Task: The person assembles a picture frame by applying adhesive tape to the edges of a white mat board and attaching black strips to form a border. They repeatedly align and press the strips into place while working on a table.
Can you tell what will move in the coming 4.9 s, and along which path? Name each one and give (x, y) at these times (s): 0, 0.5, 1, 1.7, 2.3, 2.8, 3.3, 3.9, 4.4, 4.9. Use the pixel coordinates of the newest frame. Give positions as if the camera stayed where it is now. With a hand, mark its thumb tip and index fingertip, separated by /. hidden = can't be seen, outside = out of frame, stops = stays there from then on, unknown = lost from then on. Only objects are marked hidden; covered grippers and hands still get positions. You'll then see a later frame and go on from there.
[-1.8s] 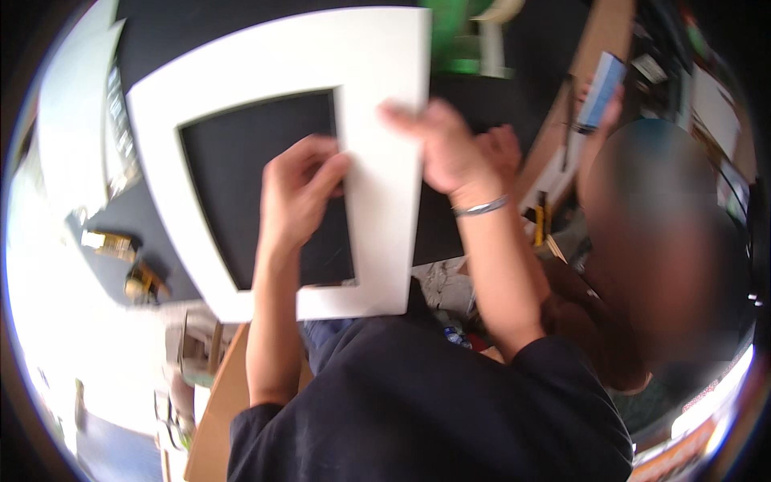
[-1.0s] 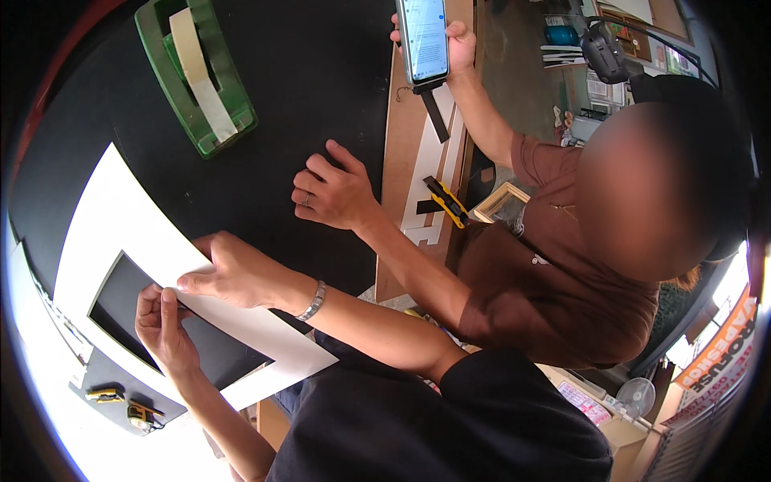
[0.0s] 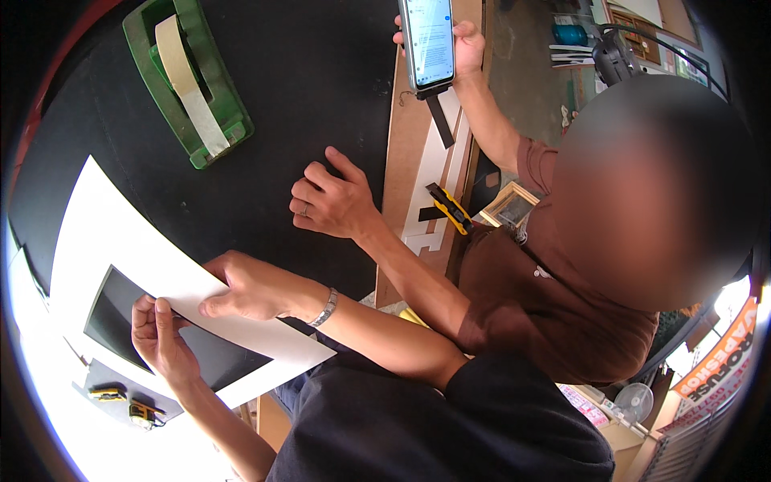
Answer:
white mat board with black inner trim: (181, 275) (176, 269) (170, 274) (170, 273) (174, 265) (204, 256) (198, 247) (209, 242) stops
left hand: (157, 301)/(160, 293) (151, 292)/(152, 284) (128, 283)/(131, 272) (127, 280)/(130, 268) (133, 271)/(136, 259) (147, 251)/(151, 244) (148, 245)/(156, 238) (233, 299)/(233, 299) stops
right hand: (205, 310)/(200, 300) (194, 301)/(193, 286) (268, 351)/(261, 339) (278, 352)/(271, 342) (281, 345)/(281, 340) (283, 332)/(275, 328) (288, 323)/(279, 319) stops

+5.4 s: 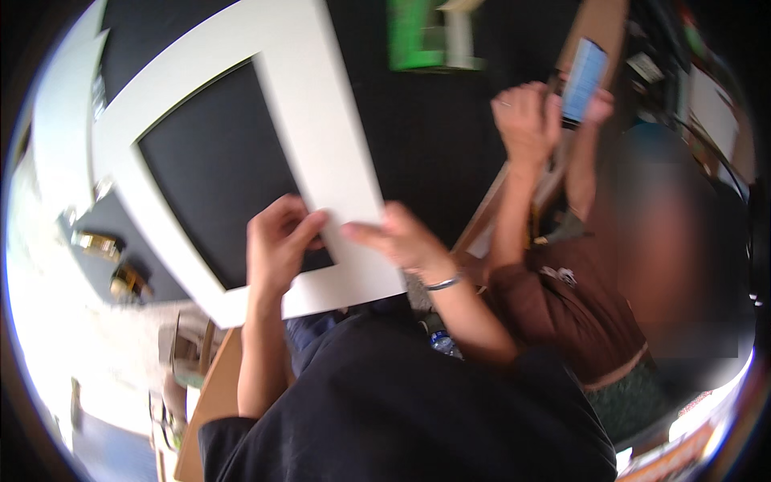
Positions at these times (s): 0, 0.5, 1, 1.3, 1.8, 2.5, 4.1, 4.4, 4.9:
white mat board with black inner trim: (331, 157) (327, 171) (323, 173) (322, 173) (328, 175) (363, 153) (325, 118) (325, 103) (325, 103)
left hand: (324, 210)/(318, 216) (310, 225)/(304, 228) (301, 228)/(295, 230) (298, 225)/(293, 227) (301, 230)/(295, 232) (135, 221)/(127, 210) (308, 212)/(327, 173) (316, 232)/(340, 184) (318, 222)/(344, 186)
right hand: (347, 228)/(337, 221) (331, 228)/(321, 219) (328, 243)/(322, 238) (332, 254)/(324, 249) (330, 256)/(321, 242) (363, 194)/(358, 178) (326, 246)/(313, 229) (349, 233)/(337, 214) (349, 234)/(337, 218)

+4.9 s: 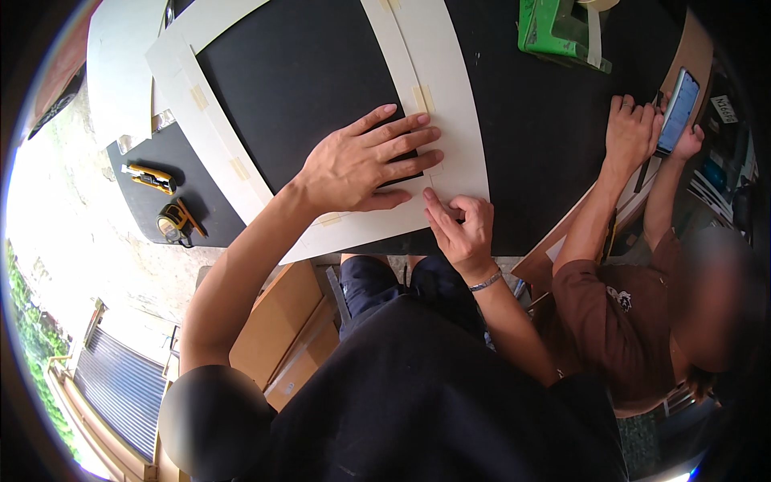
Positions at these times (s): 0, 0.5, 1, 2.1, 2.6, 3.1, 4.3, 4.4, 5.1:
short piece of masking tape: hidden hidden (583, 58) (441, 175) (438, 171) (444, 176) stops
right hand: (432, 211)/(426, 192) (622, 80)/(605, 65) (581, 68)/(574, 65) (441, 170)/(444, 175) (433, 165)/(449, 175) (445, 174)/(453, 179) (438, 170)/(431, 194) (441, 169)/(431, 193) (443, 179)/(446, 201)

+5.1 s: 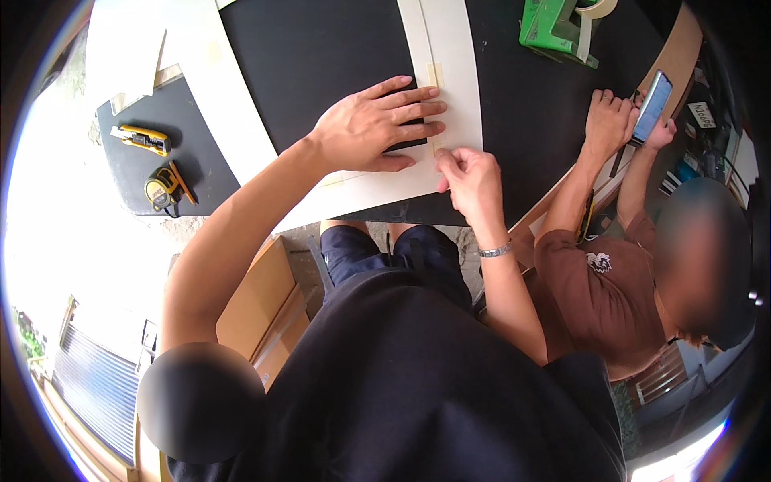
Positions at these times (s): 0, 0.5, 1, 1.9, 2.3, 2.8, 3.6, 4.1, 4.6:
white mat board with black inner trim: (449, 53) (449, 53) (449, 53) (449, 53) (440, 34) (473, 82) (570, 147) (559, 67) outside
short piece of masking tape: (436, 148) (436, 144) (437, 143) (444, 142) (434, 135) (451, 187) hidden hidden hidden
left hand: (409, 155)/(443, 128) (409, 153)/(445, 119) (410, 154)/(443, 118) (355, 145)/(340, 99) (244, 137)/(222, 137) (206, 196)/(199, 178) (147, 256)/(150, 236) (196, 249)/(200, 238) (341, 206)/(333, 188)
right hand: (441, 148)/(442, 170) (442, 146)/(456, 160) (434, 137)/(452, 156) (493, 131)/(494, 133) (465, 65)/(478, 61) (501, 96)/(500, 100) (615, 95)/(598, 62) (586, 18)/outside (564, 95)/(556, 82)

